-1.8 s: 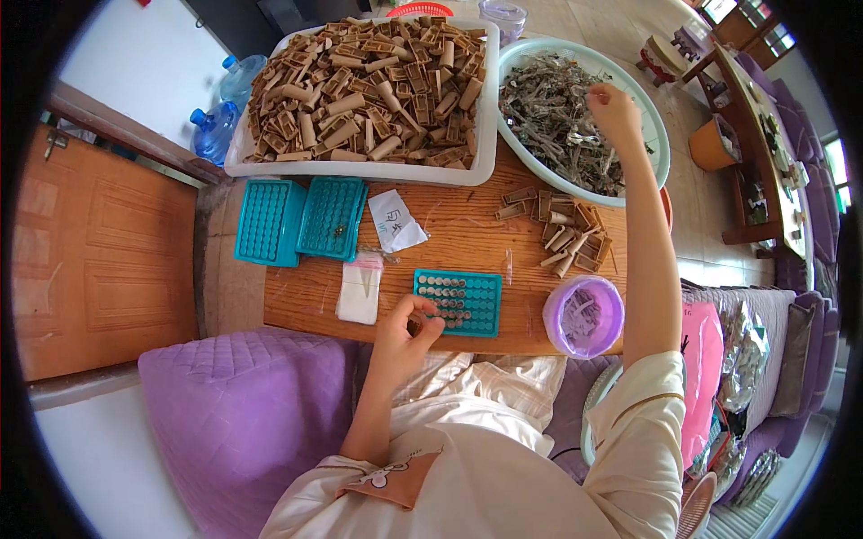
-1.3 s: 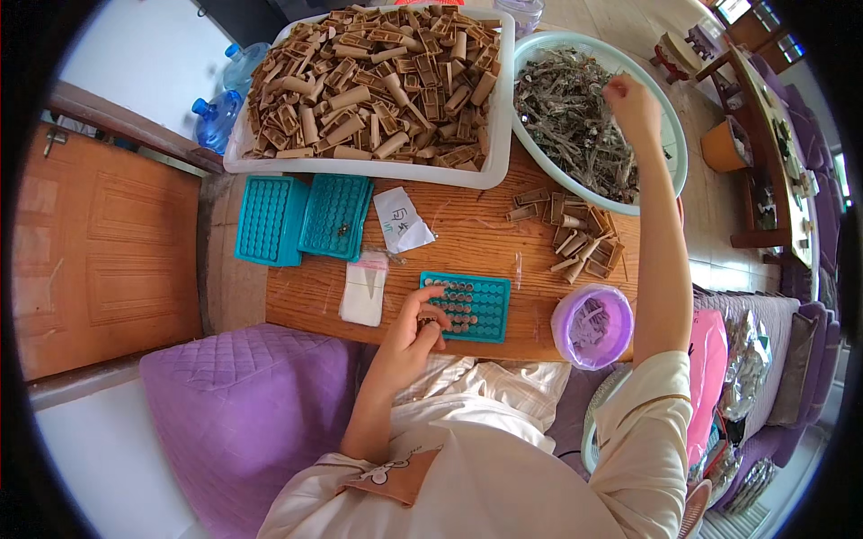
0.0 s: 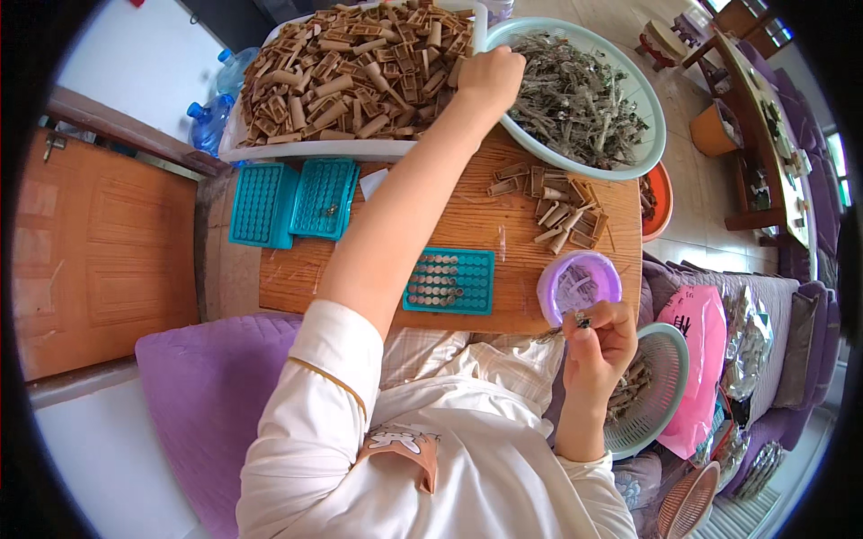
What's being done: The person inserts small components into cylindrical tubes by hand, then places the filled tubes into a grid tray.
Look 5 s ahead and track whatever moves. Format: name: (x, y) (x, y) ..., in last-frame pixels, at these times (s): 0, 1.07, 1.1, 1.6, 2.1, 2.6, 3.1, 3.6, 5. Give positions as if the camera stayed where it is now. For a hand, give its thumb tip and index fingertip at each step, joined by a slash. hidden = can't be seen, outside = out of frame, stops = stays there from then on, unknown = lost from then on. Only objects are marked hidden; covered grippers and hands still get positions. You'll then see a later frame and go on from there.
brown half-tube battery housing: hidden (487, 146) (481, 164) (481, 240) (479, 323) (479, 343) (457, 333) (450, 323) (450, 333)
LED wire light module: (583, 322) (596, 330) (594, 329) (557, 331) (508, 335) (486, 350) (461, 338) (456, 328) (453, 336)
LED wire light module: hidden (512, 132) (510, 146) (447, 171) stops
left hand: (509, 70)/(515, 66) (482, 137)/(483, 128) (475, 165)/(476, 155) (419, 194)/(409, 183) (482, 340)/(476, 293) (485, 369)/(485, 327) (450, 345)/(468, 310) (440, 325)/(444, 294) (456, 342)/(454, 316)
right hand: (577, 330)/(592, 323) (592, 334)/(603, 332) (589, 334)/(601, 332) (554, 335)/(564, 334) (509, 340)/(520, 331) (492, 357)/(500, 351) (474, 360)/(467, 345) (476, 340)/(475, 315) (461, 341)/(455, 311)

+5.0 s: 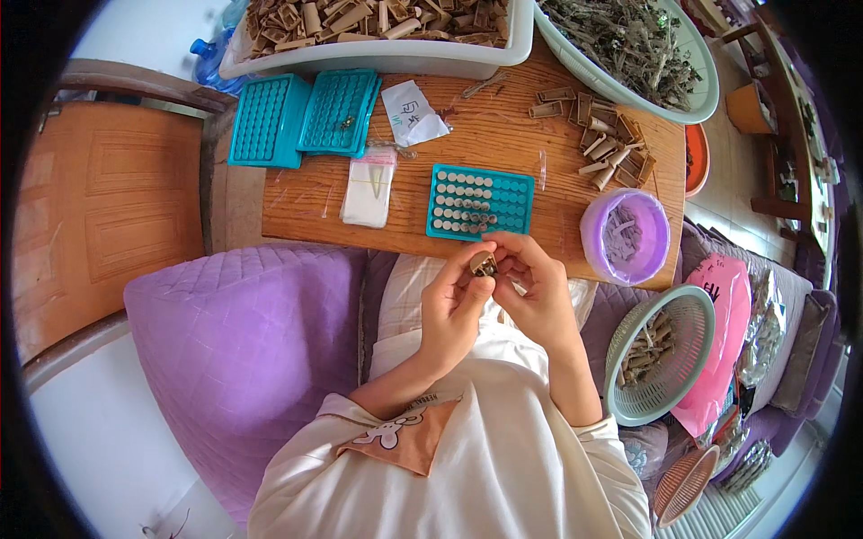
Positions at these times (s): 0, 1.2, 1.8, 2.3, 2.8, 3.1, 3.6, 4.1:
brown half-tube battery housing: (483, 265) (446, 253) (456, 260) (462, 267) (458, 273) (468, 281) (479, 280) (464, 289)
LED wire light module: (485, 269) (449, 263) (458, 270) (458, 277) (458, 282) (468, 290) (465, 293) (463, 296)
silver button battery: hidden hidden hidden hidden (494, 224) (480, 267) (478, 276) hidden
left hand: (489, 276)/(488, 245) (442, 246)/(448, 222) (453, 253)/(458, 228) (461, 259)/(471, 242) (457, 262)/(471, 252) (465, 268)/(478, 252) (483, 291)/(489, 266) (464, 279)/(482, 276)
right hand: (495, 276)/(490, 240) (512, 187)/(511, 180) (520, 185)/(522, 177) (477, 271)/(473, 260) (504, 225)/(506, 217) (490, 266)/(492, 258) (493, 291)/(494, 276) (496, 203)/(497, 189)

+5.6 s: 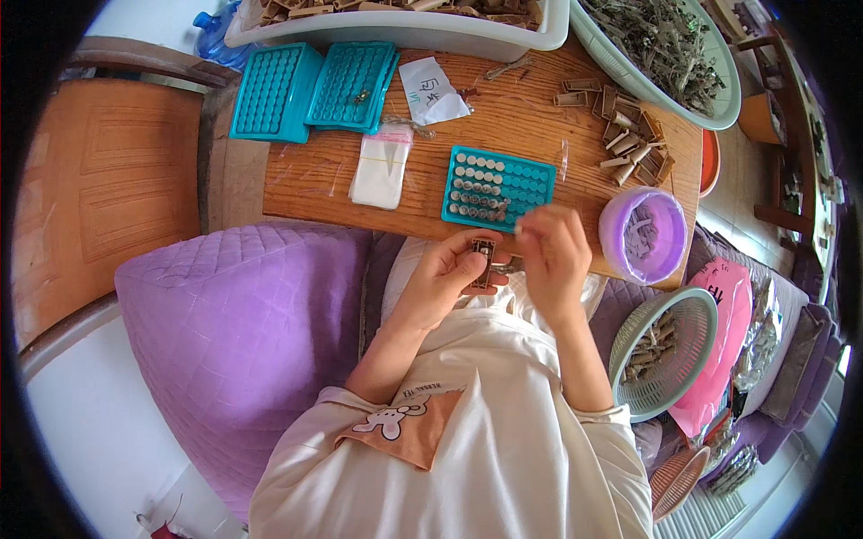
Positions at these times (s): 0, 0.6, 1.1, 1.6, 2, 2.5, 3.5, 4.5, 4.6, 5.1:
brown half-tube battery housing: (480, 263) (489, 267) (505, 295) (501, 276) (503, 230) (513, 239) (527, 282) (520, 237) (523, 237) (546, 259)
brown half-tube cover: (570, 100) (570, 100) (570, 100) (570, 111) (576, 193) (539, 247) (545, 285) (529, 238) (532, 239) (554, 261)
LED wire light module: (480, 274) hidden hidden (499, 287) (505, 244) (519, 249) hidden hidden hidden hidden
silver button battery: (481, 253) hidden hidden hidden (504, 228) hidden hidden hidden hidden hidden
silver button battery: (481, 248) hidden hidden hidden (503, 223) hidden hidden hidden hidden hidden
silver button battery: (518, 229) (493, 262) (496, 247) (499, 231) (502, 217) hidden hidden hidden hidden hidden
left hand: (486, 254)/(499, 244) (497, 274)/(504, 250) (510, 294)/(525, 282) (509, 271)/(522, 258) (487, 220)/(503, 193) (512, 254)/(512, 200) (539, 313)/(553, 265) (496, 213)/(527, 216) (496, 212)/(529, 216) (527, 230)/(557, 232)
right hand: (523, 232)/(526, 224) (509, 273)/(510, 264) (527, 258)/(526, 200) (561, 119)/(577, 117) (559, 211)/(571, 199) (534, 264)/(544, 242) (497, 294)/(508, 269) (639, 227)/(631, 212) (641, 229)/(634, 213) (602, 248)/(604, 242)

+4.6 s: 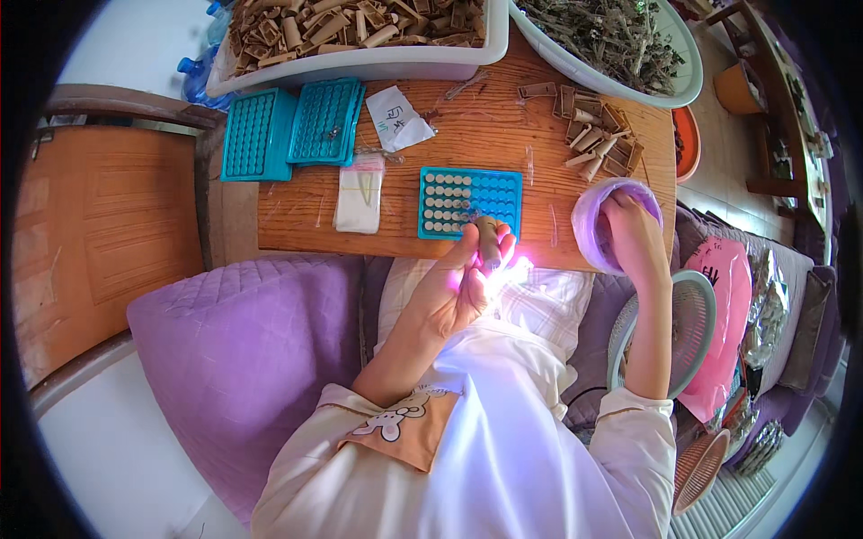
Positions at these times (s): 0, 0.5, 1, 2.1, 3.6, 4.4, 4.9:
brown half-tube battery housing: (487, 245) (511, 262) (516, 274) (525, 274) hidden hidden hidden
brown half-tube cover: (492, 245) (516, 263) (521, 275) (531, 276) hidden hidden hidden
LED wire light module: hidden hidden hidden hidden (629, 60) (658, 31) (664, 74)
left hand: (459, 225)/(490, 224) (487, 238)/(521, 235) (513, 264)/(526, 244) (521, 257)/(538, 246) (389, 15)/(390, 12) (372, 5)/(372, 1) outside
right hand: (614, 219)/(604, 205) (564, 244)/(565, 237) (549, 259)/(554, 256) (551, 258)/(551, 250) (634, 71)/(634, 60) (665, 34)/(650, 21) (662, 78)/(657, 87)

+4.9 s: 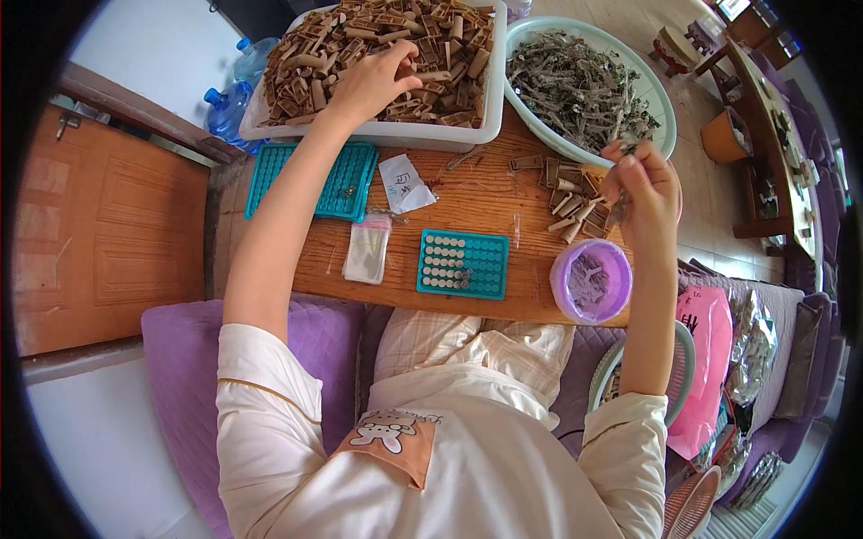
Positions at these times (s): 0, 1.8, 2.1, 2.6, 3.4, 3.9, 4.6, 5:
brown half-tube battery housing: (409, 65) (495, 289) (502, 293) (495, 293) (481, 290) (483, 294) (476, 294) (419, 295)
LED wire light module: (627, 150) (510, 297) (506, 303) (499, 308) (487, 299) (488, 302) (479, 304) (422, 304)
left hand: (416, 76)/(409, 66) (495, 303)/(503, 270) (499, 309)/(508, 271) (478, 280)/(501, 262) (465, 284)/(480, 258) (472, 292)/(479, 267) (469, 294)/(478, 271) (410, 290)/(417, 270)
right hand: (624, 154)/(621, 161) (515, 311)/(520, 303) (510, 313)/(517, 312) (513, 328)/(521, 311) (509, 321)/(519, 309) (502, 313)/(519, 270) (483, 317)/(489, 294) (484, 273)/(486, 253)

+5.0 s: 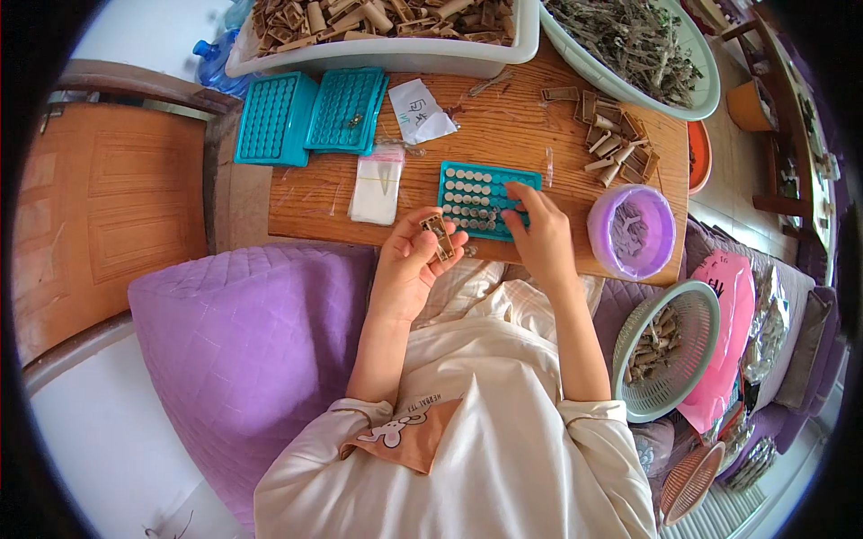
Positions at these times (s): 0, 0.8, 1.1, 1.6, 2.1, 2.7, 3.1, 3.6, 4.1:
brown half-tube battery housing: (438, 237) (466, 244) (465, 247) (465, 252) (485, 256) (485, 258) (479, 286) (456, 262) (489, 269)
LED wire light module: (442, 248) (461, 255) (468, 257) (467, 263) hidden hidden hidden (456, 271) hidden
silver button battery: (503, 213) (466, 230) (464, 236) (466, 243) hidden hidden hidden hidden hidden
silver button battery: hidden hidden hidden (493, 226) (494, 252) (486, 250) hidden hidden hidden
silver button battery: hidden hidden hidden hidden hidden hidden hidden (492, 225) (498, 266)
left hand: (428, 232)/(435, 208) (462, 240)/(473, 223) (456, 239)/(468, 225) (461, 241)/(476, 230) (481, 253)/(494, 238) (487, 263)/(499, 246) (482, 280)/(498, 276) (455, 252)/(470, 246) (488, 269)/(504, 252)
right hand: (513, 213)/(515, 190) (481, 244)/(479, 232) (501, 220)/(504, 205) (499, 234)/(504, 216) (502, 257)/(510, 248) (504, 264)/(502, 252) (497, 260)/(490, 226) (502, 230)/(498, 214) (502, 269)/(507, 257)

